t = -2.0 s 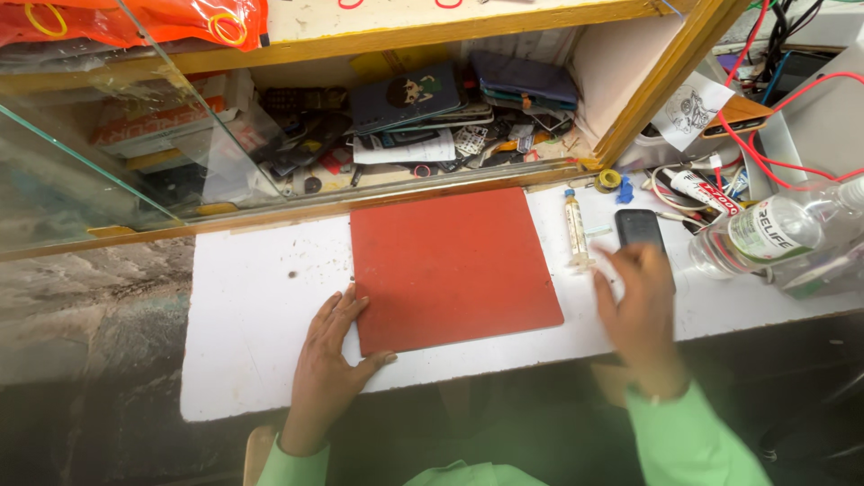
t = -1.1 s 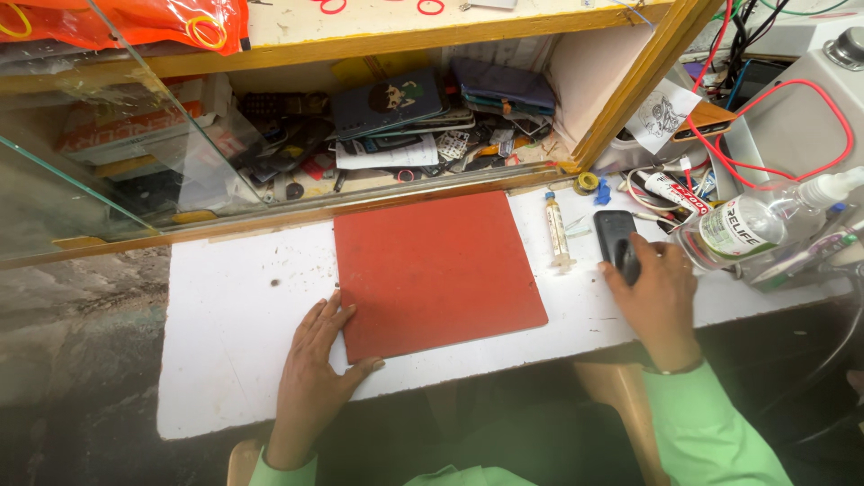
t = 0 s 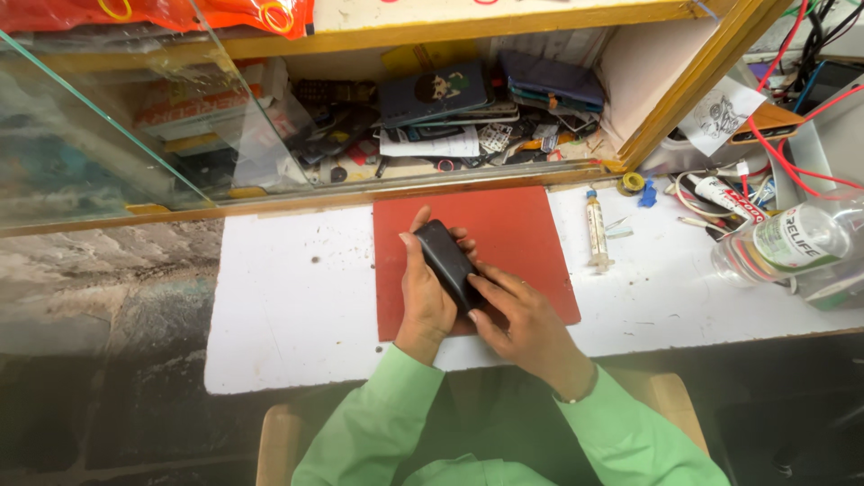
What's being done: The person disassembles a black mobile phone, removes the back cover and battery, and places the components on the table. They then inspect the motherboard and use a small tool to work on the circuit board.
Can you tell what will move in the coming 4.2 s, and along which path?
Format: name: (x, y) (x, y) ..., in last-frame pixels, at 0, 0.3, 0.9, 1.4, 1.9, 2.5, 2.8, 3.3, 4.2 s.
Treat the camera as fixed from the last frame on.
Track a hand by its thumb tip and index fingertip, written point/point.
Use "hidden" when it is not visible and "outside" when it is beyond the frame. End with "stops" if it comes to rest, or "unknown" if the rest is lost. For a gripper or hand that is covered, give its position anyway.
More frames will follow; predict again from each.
black phone body with cream keypad: (448, 267) (448, 267) (445, 263) (455, 270) (459, 271) stops
black phone back cover: (448, 266) (448, 266) (447, 260) (495, 243) (674, 258) stops
black phone battery: hidden hidden hidden (458, 274) (460, 275) (468, 279) (466, 276) (470, 271) (679, 252)
left hand: (400, 237)/(428, 209) (398, 241)/(430, 212) (402, 242)/(434, 214) (402, 239)/(435, 209) (404, 236)/(456, 221) (416, 231)/(463, 213) stops
right hand: (474, 315)/(472, 274) (477, 319)/(474, 277) (472, 315)/(479, 274) (519, 272)/(517, 244) (689, 289)/(701, 265) (513, 310)/(519, 298) (484, 306)/(487, 298) (493, 287)/(498, 292) (689, 272)/(696, 261)

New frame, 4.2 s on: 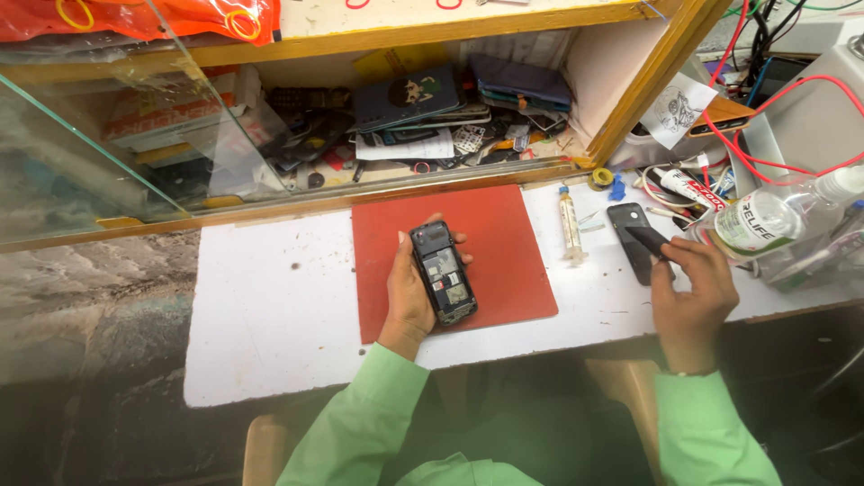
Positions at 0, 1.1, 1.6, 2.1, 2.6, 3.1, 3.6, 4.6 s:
black inner phone frame: (443, 273) (438, 270) (445, 271) (471, 252) (658, 230) (642, 240) stops
right hand: (660, 261)/(665, 250) (573, 313)/(571, 300) (529, 305)/(542, 283) (492, 280)/(485, 257) (676, 244)/(676, 236) (642, 261)/(665, 248) (467, 317)/(467, 298) (485, 290)/(479, 262)

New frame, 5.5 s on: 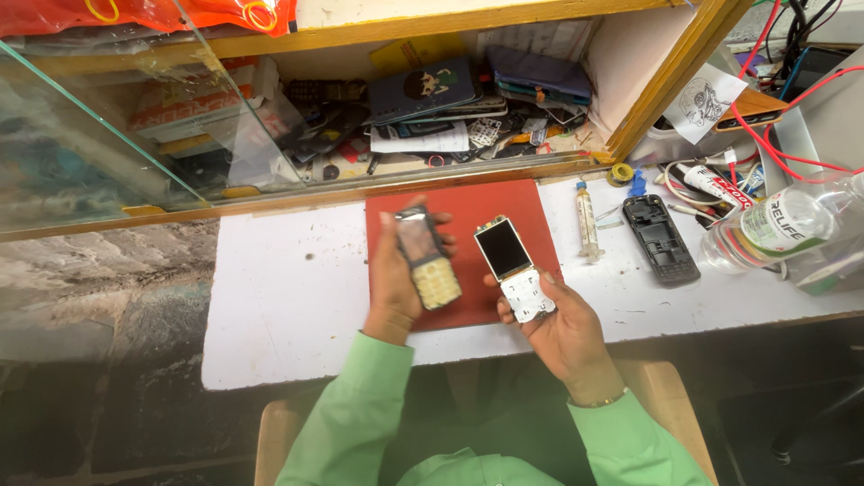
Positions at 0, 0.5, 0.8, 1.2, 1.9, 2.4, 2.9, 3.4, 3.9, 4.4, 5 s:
black phone body with cream keypad: (427, 258) (429, 256) (465, 262) (630, 233) (602, 245) (510, 284) (515, 284) (577, 244) (656, 218) stops
blue phone circuit board: (514, 270) (475, 265) (476, 271) stops
left hand: (384, 212)/(426, 196) (381, 210)/(436, 195) (419, 212)/(473, 199) (475, 246)/(475, 226) (481, 289)/(458, 245) (518, 260)/(493, 233) (488, 258)/(492, 233) (477, 251)/(482, 265) (453, 284)/(447, 243) (463, 278)/(456, 228) (470, 266)/(449, 234)
right hand: (547, 278)/(510, 269) (463, 301)/(475, 260) (519, 288)/(511, 267) (651, 267)/(649, 253) (635, 272)/(629, 256) (547, 307)/(539, 287) (557, 304)/(546, 286) (615, 275)/(609, 260) (681, 245)/(693, 229) (541, 318)/(551, 289) (492, 324)/(501, 294)

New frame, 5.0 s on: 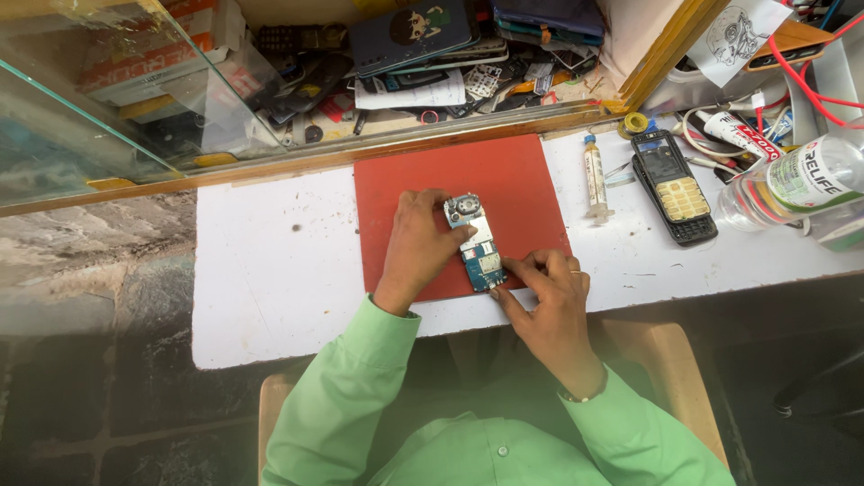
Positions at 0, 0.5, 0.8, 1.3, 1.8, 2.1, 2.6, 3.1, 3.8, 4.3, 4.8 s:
blue phone circuit board: (475, 243) (483, 205) (479, 179) (477, 180) (477, 183) (477, 183) (477, 182) (474, 183) (459, 244) (462, 254) (464, 266)
left hand: (469, 232)/(446, 198) (466, 193)/(451, 152) (463, 165)/(451, 125) (464, 166)/(453, 126) (463, 166)/(453, 127) (463, 167)/(453, 128) (464, 167)/(454, 129) (462, 169)/(448, 127) (442, 255)/(429, 226) (457, 286)/(431, 240) (464, 303)/(434, 264)
right hand: (494, 293)/(503, 262) (505, 258)/(506, 223) (500, 227)/(491, 199) (498, 228)/(487, 204) (497, 228)/(485, 205) (496, 229)/(486, 204) (496, 229)/(486, 205) (498, 228)/(488, 208) (505, 220)/(498, 212) (502, 218)/(497, 211) (504, 214)/(495, 206)

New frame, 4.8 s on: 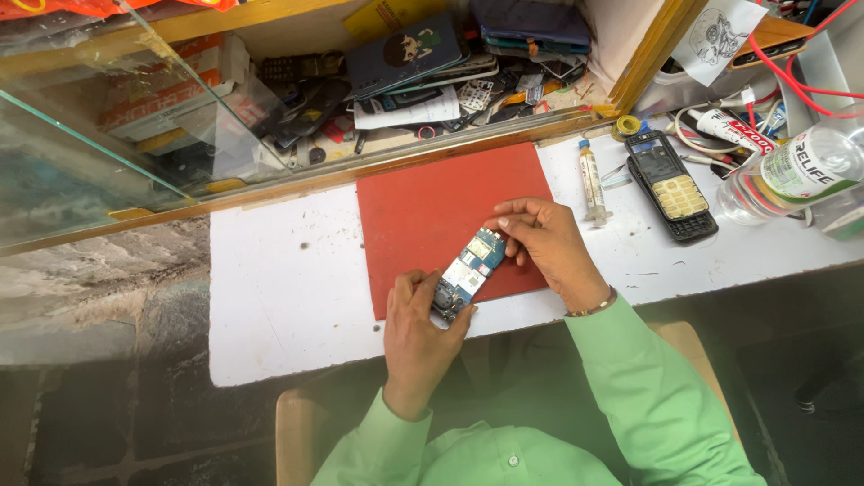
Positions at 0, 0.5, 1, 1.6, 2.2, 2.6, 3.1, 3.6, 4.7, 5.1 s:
blue phone circuit board: (468, 274) (472, 273) (472, 275) (471, 278) (472, 283) (473, 283) (473, 281) (480, 270) (507, 326) (507, 326)
left hand: (471, 311)/(439, 273) (483, 311)/(441, 276) (484, 312)/(441, 277) (485, 314)/(441, 281) (492, 320)/(446, 290) (493, 321)/(445, 288) (490, 320)/(442, 285) (505, 313)/(452, 279) (487, 261)/(482, 274) (489, 262)/(483, 272)
right hand: (506, 221)/(497, 213) (517, 222)/(509, 212) (510, 228)/(502, 218) (508, 230)/(500, 220) (508, 233)/(499, 224) (507, 234)/(498, 225) (510, 234)/(502, 223) (493, 269)/(507, 213) (505, 321)/(505, 264) (505, 321)/(505, 264)

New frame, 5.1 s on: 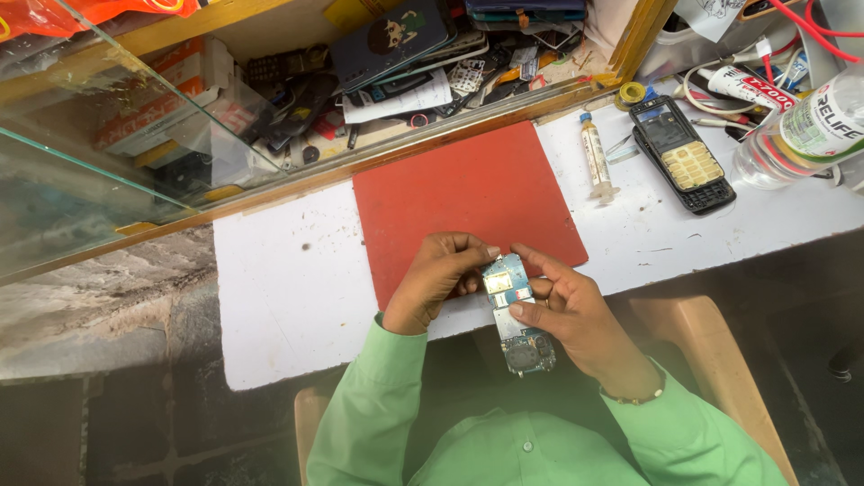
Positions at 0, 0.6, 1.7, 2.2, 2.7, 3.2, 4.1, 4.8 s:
right hand: (515, 309)/(511, 250) (512, 315)/(515, 251) (515, 312)/(510, 260) (510, 318)/(511, 269) (513, 316)/(513, 270) (512, 315)/(506, 274) stops

